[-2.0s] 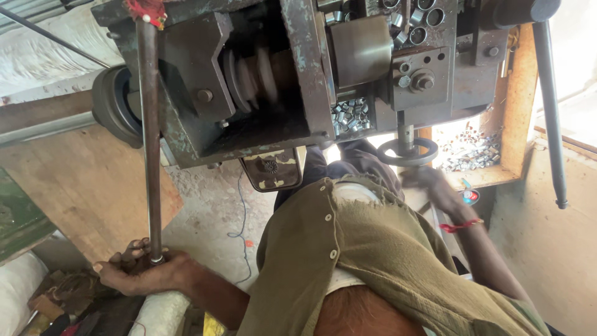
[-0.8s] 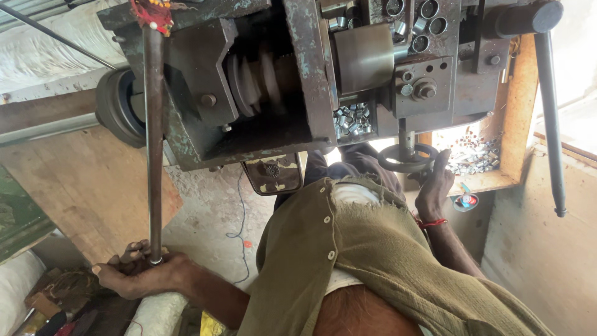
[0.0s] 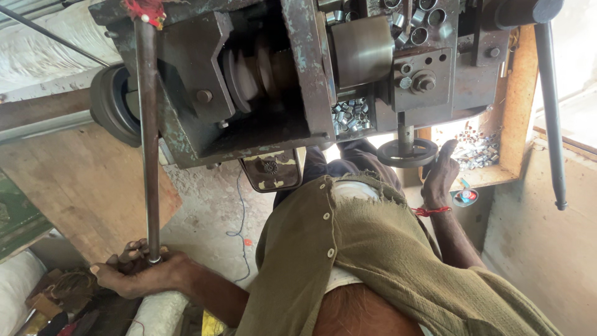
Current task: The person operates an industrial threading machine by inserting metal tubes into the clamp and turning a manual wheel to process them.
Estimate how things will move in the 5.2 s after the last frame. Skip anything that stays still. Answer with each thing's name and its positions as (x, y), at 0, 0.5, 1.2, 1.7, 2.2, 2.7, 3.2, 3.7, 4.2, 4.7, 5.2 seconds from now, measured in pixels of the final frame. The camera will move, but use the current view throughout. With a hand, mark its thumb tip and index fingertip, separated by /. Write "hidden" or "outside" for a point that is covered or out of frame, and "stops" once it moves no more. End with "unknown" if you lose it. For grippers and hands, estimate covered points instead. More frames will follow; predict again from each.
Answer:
right hand: (457, 141)/(434, 169) (423, 162)/(414, 160) (410, 167)/(400, 170) (428, 155)/(414, 161) (457, 146)/(431, 171) (444, 145)/(424, 160) (411, 171)/(399, 177) (383, 163)/(377, 162) (409, 166)/(396, 165) (454, 147)/(427, 165) (457, 140)/(425, 156)

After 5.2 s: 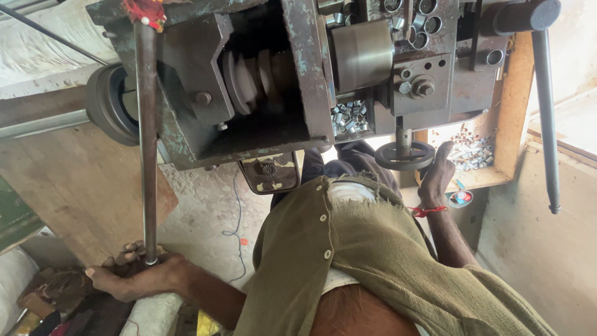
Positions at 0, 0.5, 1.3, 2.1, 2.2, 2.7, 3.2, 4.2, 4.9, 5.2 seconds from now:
right hand: (453, 142)/(421, 157) (411, 156)/(408, 155) (410, 168)/(406, 161) (453, 148)/(425, 167) (453, 147)/(428, 171) (413, 158)/(405, 170) (391, 176)/(382, 172) (404, 159)/(409, 163) (456, 148)/(429, 168) (384, 168)/(386, 163)

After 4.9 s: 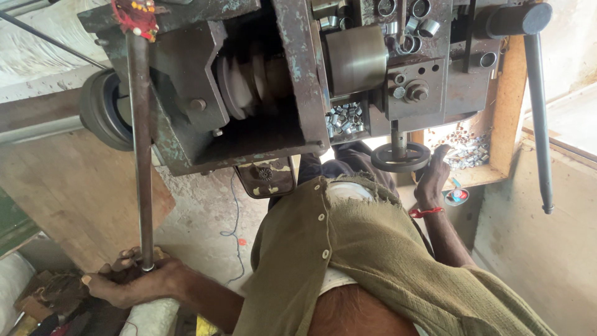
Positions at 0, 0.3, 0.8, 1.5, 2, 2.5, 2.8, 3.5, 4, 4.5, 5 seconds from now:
left hand: (86, 281)/(114, 268) (86, 280)/(115, 269) (89, 281)/(113, 265) (85, 279)/(109, 262) (80, 280)/(111, 267) (81, 281)/(108, 265) (83, 280)/(107, 264) (109, 283)/(106, 260) (81, 279)/(103, 266) stops
right hand: (450, 146)/(425, 167) (380, 168)/(382, 163) (368, 161)/(370, 163) (376, 165)/(376, 156) (446, 152)/(417, 173) (445, 147)/(422, 171) (391, 162)/(385, 179) (395, 155)/(390, 153) (392, 156)/(395, 144) (445, 147)/(414, 161) (445, 145)/(416, 168)

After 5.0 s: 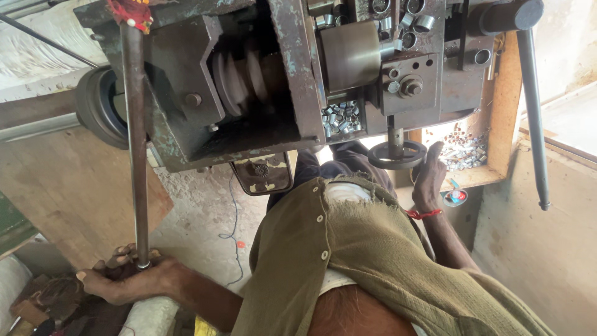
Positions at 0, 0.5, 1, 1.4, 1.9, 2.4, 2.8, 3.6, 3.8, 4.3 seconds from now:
right hand: (443, 145)/(415, 168) (411, 164)/(400, 162) (376, 158)/(369, 146) (376, 172)/(374, 163) (444, 147)/(415, 169) (440, 146)/(415, 171) (399, 154)/(394, 156) (402, 167)/(393, 163) (384, 158)/(382, 149) (446, 145)/(415, 153)

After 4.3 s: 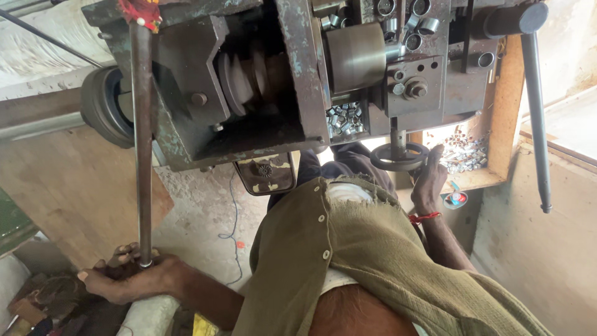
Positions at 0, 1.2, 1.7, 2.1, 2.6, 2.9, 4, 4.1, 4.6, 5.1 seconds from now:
black handwheel: (399, 157) (409, 155) (409, 158) (407, 157) (405, 157) (405, 157) (395, 151) (391, 149) (382, 134) (386, 149)
long steel lever with red cloth: (144, 143) (163, 134) (162, 137) (161, 137) (156, 136) (155, 135) (133, 134) (125, 136) (127, 116) (136, 107)
left hand: (78, 276)/(103, 260) (102, 274)/(114, 261) (117, 280)/(96, 262) (93, 278)/(115, 259) (91, 276)/(114, 258) (89, 276)/(112, 256) (76, 267)/(101, 256) (80, 269)/(106, 258) (129, 223)/(142, 219) (170, 215)/(182, 205)
right hand: (444, 147)/(413, 155) (398, 177)/(392, 176) (376, 176)/(376, 168) (386, 173)/(384, 162) (451, 153)/(425, 176) (455, 150)/(427, 174) (372, 161)/(366, 152) (396, 151)/(387, 146) (389, 143)/(390, 134) (401, 101)/(432, 64)

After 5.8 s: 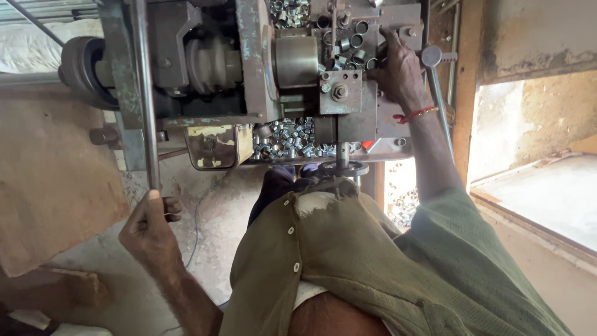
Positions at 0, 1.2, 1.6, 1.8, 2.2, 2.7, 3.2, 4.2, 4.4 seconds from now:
long steel lever with red cloth: (146, 98) (163, 96) (166, 98) (163, 99) (156, 98) (146, 101) (141, 93) stops
bunch of short metal tube rings: (347, 45) (349, 51) (351, 54) (366, 48) (376, 9) hidden hidden hidden hidden
left hand: (153, 192)/(168, 197) (164, 188)/(173, 189) (167, 189)/(174, 191) (164, 192)/(170, 193) (158, 191)/(164, 193) (150, 192)/(161, 197) (145, 191)/(162, 202) stops
right hand: (370, 74)/(382, 31) (341, 68)/(340, 44) (342, 55)/(337, 51) (370, 39)/(370, 32) (367, 16)/(370, 3) (380, 34)/(388, 35) (355, 50)/(375, 33) (384, 96)/(388, 88) (386, 89)/(390, 80)

